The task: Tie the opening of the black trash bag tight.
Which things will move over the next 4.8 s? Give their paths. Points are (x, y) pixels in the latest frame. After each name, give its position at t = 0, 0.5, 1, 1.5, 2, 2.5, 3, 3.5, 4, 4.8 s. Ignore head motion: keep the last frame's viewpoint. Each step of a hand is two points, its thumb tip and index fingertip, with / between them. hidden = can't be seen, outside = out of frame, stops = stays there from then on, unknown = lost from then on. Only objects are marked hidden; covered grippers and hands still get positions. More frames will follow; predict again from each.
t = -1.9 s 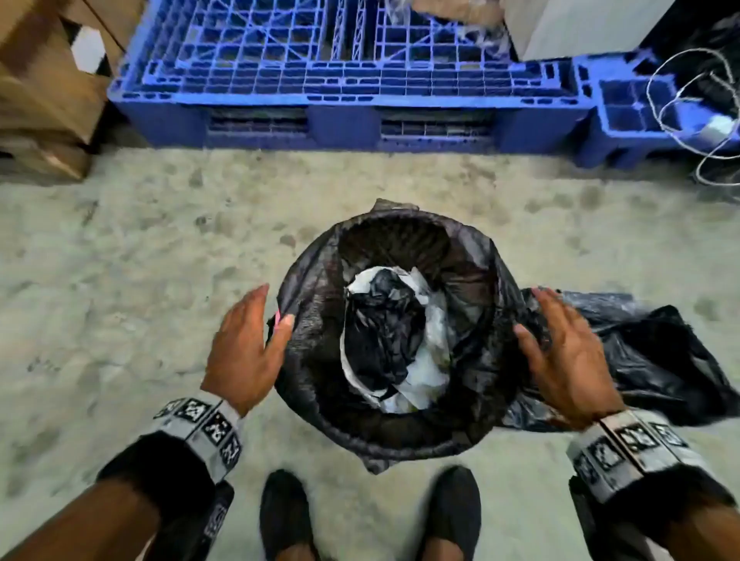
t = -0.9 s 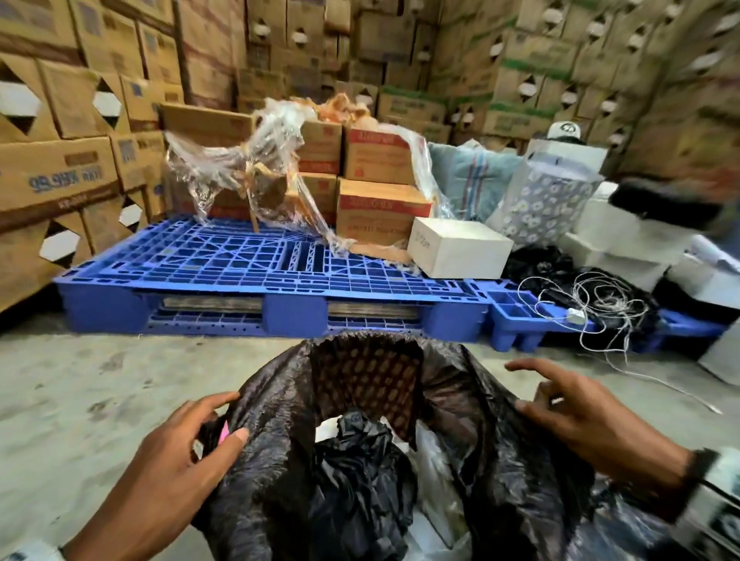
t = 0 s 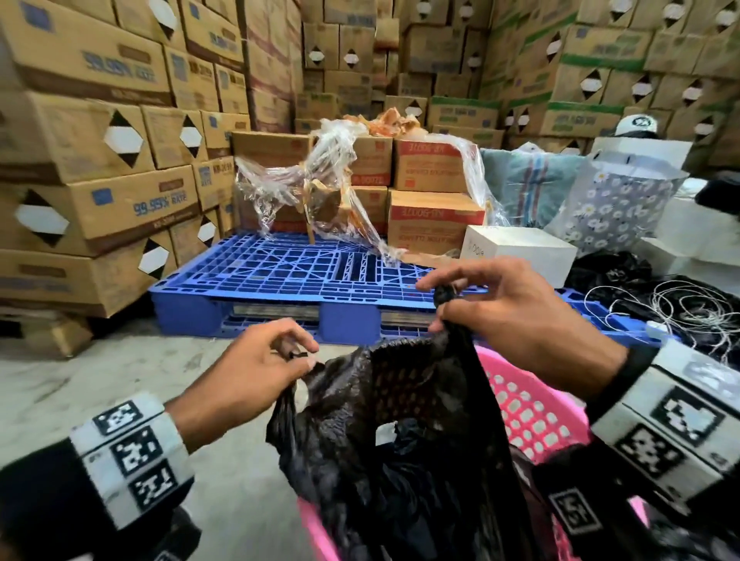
filled black trash bag: (405, 457) (476, 411) (468, 434) (452, 454) (449, 438) (445, 433) (438, 431) (451, 441) (458, 474) (452, 507)
left hand: (318, 356)/(320, 352) (471, 284)/(471, 275) (434, 314)/(410, 330) (361, 385)/(357, 372) (389, 329)/(384, 351) (438, 327)/(399, 362) (415, 350)/(388, 381) (438, 355)/(426, 369) (424, 357)/(440, 351) (342, 391)/(347, 393)
right hand: (440, 310)/(414, 300) (470, 328)/(466, 333) (525, 376)/(529, 380) (513, 346)/(516, 349) (449, 335)/(448, 328) (419, 332)/(401, 286) (430, 363)/(423, 360) (433, 352)/(430, 349) (462, 366)/(452, 365) (637, 468)/(639, 481)

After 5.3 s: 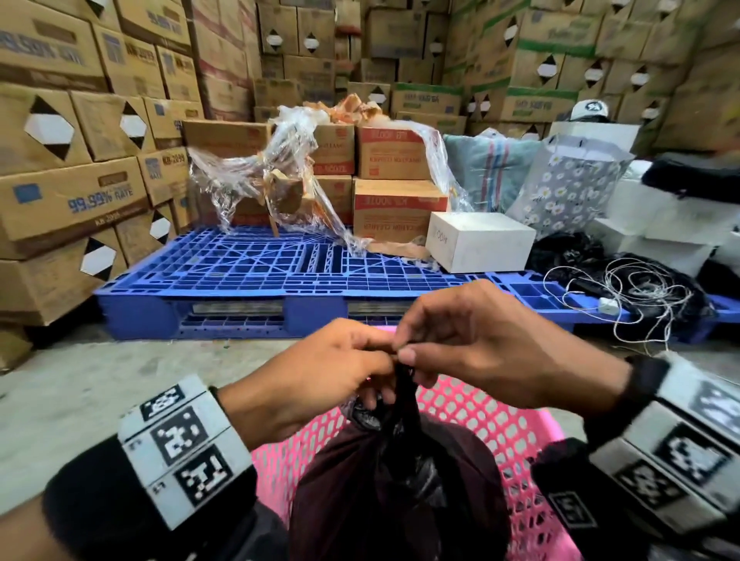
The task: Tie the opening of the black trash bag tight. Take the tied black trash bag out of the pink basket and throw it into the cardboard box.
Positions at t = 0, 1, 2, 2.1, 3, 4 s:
filled black trash bag: (399, 486) (392, 490) (399, 499) (397, 499) (417, 444) hidden
left hand: (399, 373)/(426, 387) (391, 392)/(394, 378) (320, 391)/(324, 400) (340, 373)/(350, 381) (377, 388)/(374, 395) unknown
right hand: (401, 355)/(403, 359) (394, 398)/(394, 405) (497, 411)/(500, 419) (474, 391)/(475, 396) (520, 435)/(485, 363) unknown

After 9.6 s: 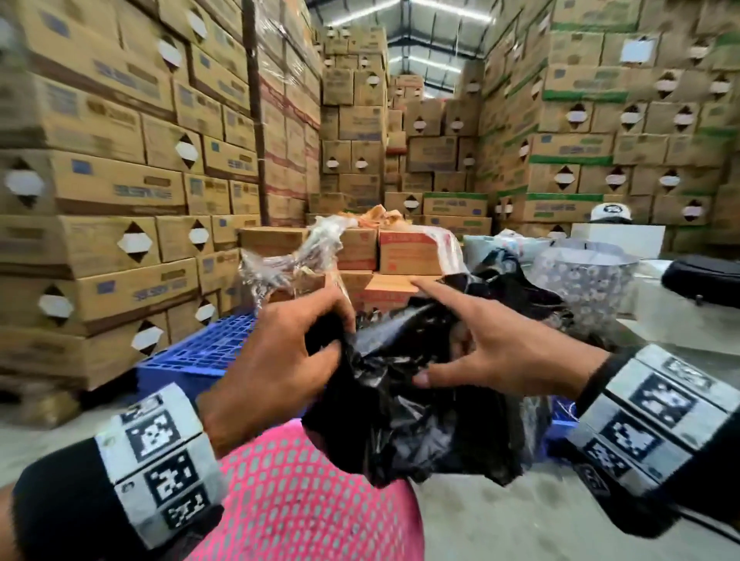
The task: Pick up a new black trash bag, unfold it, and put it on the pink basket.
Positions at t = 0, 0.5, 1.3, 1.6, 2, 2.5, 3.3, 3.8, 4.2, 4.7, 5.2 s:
empty black trash bag: (422, 393) (251, 404) (189, 459) (215, 499) outside outside outside outside (269, 547) (269, 542) (262, 535)
left hand: (336, 348)/(355, 342) (246, 386)/(254, 362) (208, 407)/(215, 352) (206, 465)/(208, 457) (167, 526)/(150, 523) outside (84, 553)/(98, 544) (154, 496)/(137, 499) (160, 469)/(154, 483) (188, 456)/(193, 457) (175, 454)/(167, 470)
right hand: (414, 375)/(395, 283) (276, 478)/(235, 462) (263, 426)/(263, 415) (267, 484)/(271, 471) (298, 545)/(313, 537) outside outside (387, 514)/(388, 504) (382, 491)/(374, 466) (376, 476)/(367, 466) (361, 468)/(363, 451)

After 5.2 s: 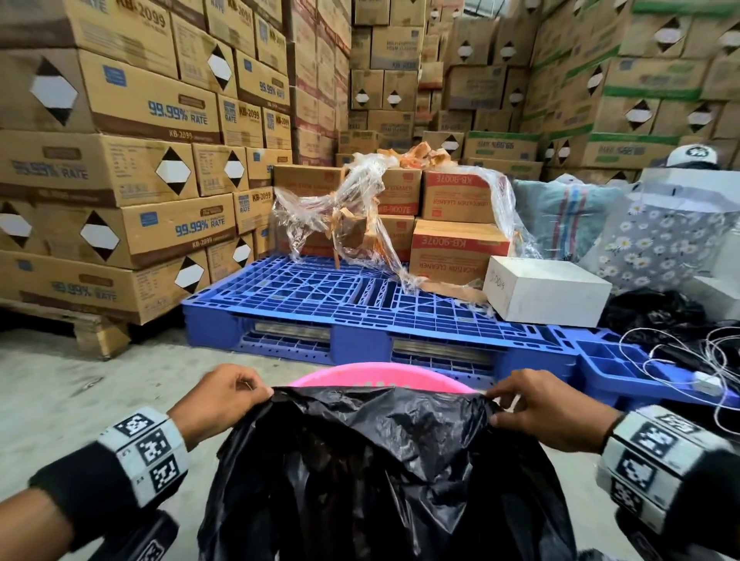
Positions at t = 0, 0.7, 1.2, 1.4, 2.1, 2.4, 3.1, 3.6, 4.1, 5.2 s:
empty black trash bag: (384, 480) (449, 529) (338, 519) (337, 539) (400, 456) (395, 441) (423, 483) (427, 488) (426, 488) (453, 543)
pink plastic basket: (384, 480) outside (359, 555) outside outside stops
left hand: (272, 391)/(268, 408) outside (212, 439)/(265, 429) outside/(313, 523) (337, 500)/(336, 475) (355, 530)/(347, 533) outside outside outside (337, 498)/(360, 435)
right hand: (485, 418)/(479, 399) (599, 475)/(591, 466) outside (484, 532)/(501, 532) outside/(435, 559) (489, 499)/(488, 484) outside outside outside outside

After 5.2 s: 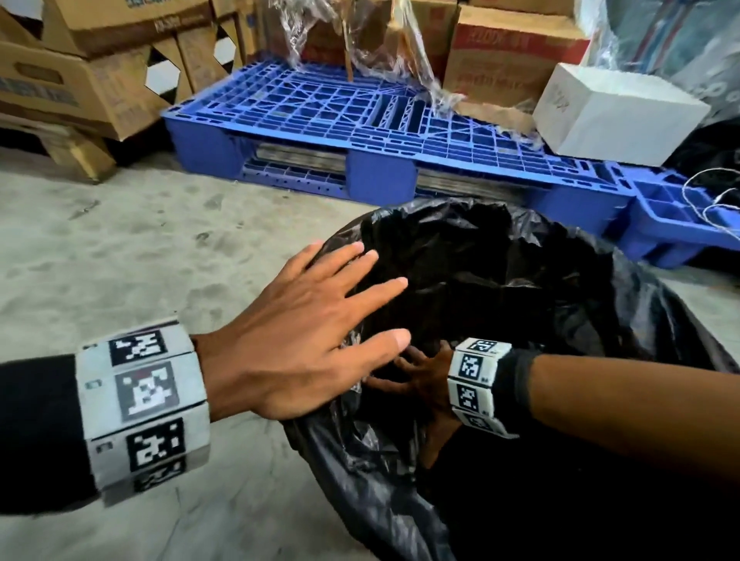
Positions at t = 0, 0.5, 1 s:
empty black trash bag: (509, 370) (514, 384) (515, 400)
right hand: (408, 443)/(360, 376) (401, 463)/(361, 382) (422, 421)/(412, 382)

